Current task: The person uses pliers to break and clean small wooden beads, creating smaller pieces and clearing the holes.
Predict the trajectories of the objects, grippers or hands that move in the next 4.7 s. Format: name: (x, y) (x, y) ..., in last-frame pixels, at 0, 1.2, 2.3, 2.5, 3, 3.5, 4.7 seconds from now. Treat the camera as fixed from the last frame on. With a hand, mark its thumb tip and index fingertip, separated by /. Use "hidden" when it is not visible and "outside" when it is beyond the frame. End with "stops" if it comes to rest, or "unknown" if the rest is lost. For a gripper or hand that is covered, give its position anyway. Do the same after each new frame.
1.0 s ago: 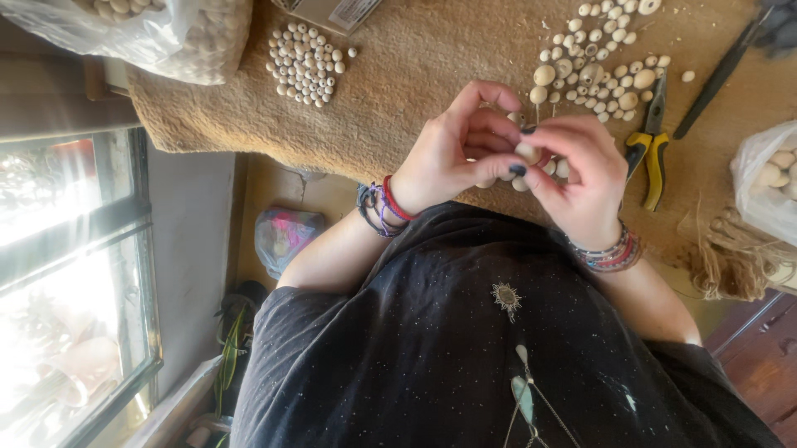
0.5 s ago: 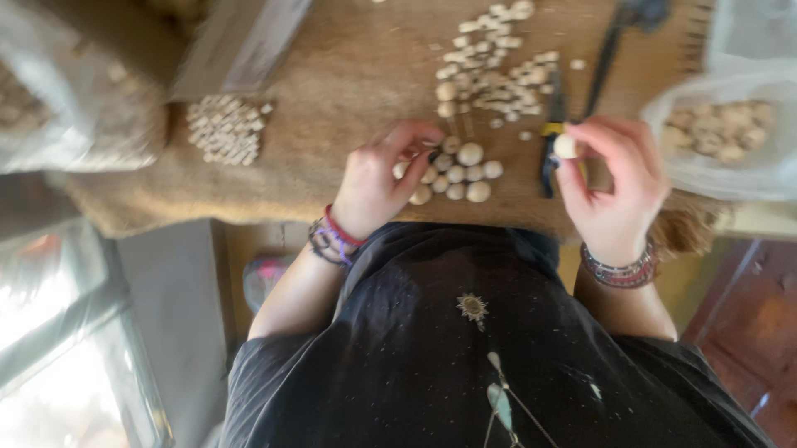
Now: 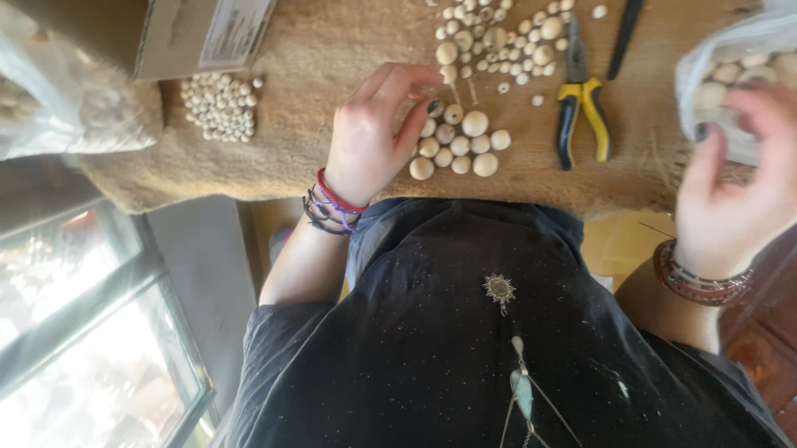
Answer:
large pale wooden bead: hidden (579, 121) (785, 101) outside outside outside hidden
left hand: (417, 98)/(436, 82) (429, 113)/(448, 107) (442, 111)/(461, 105) (498, 121)/(518, 111) (533, 71)/(549, 74) (530, 73)/(544, 41) (479, 57)/(477, 25)
right hand: (730, 124)/(732, 95) (581, 132)/(583, 108) (780, 118)/outside (685, 145)/(738, 105) (734, 134)/(734, 132) (611, 128)/(611, 124) (769, 111)/(762, 80)

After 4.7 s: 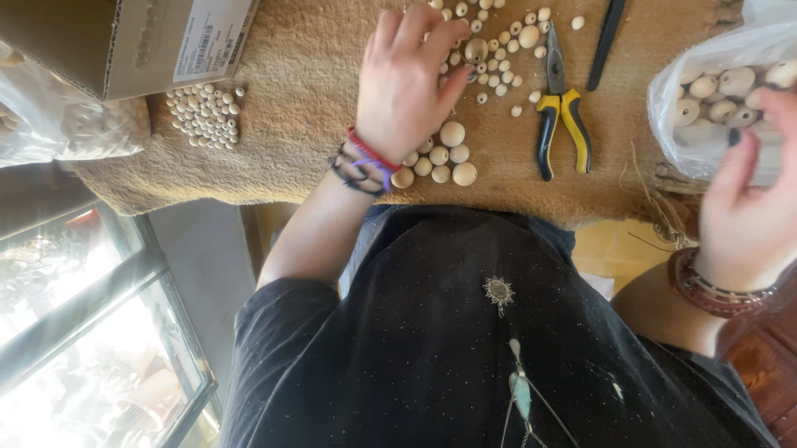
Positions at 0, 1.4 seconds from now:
greyish wooden bead with a wide hole: (476, 50) (572, 182)
left hand: (462, 64)/(458, 34) (582, 210)/(581, 146)
right hand: (752, 127)/(746, 95) (568, 199)/(603, 161)

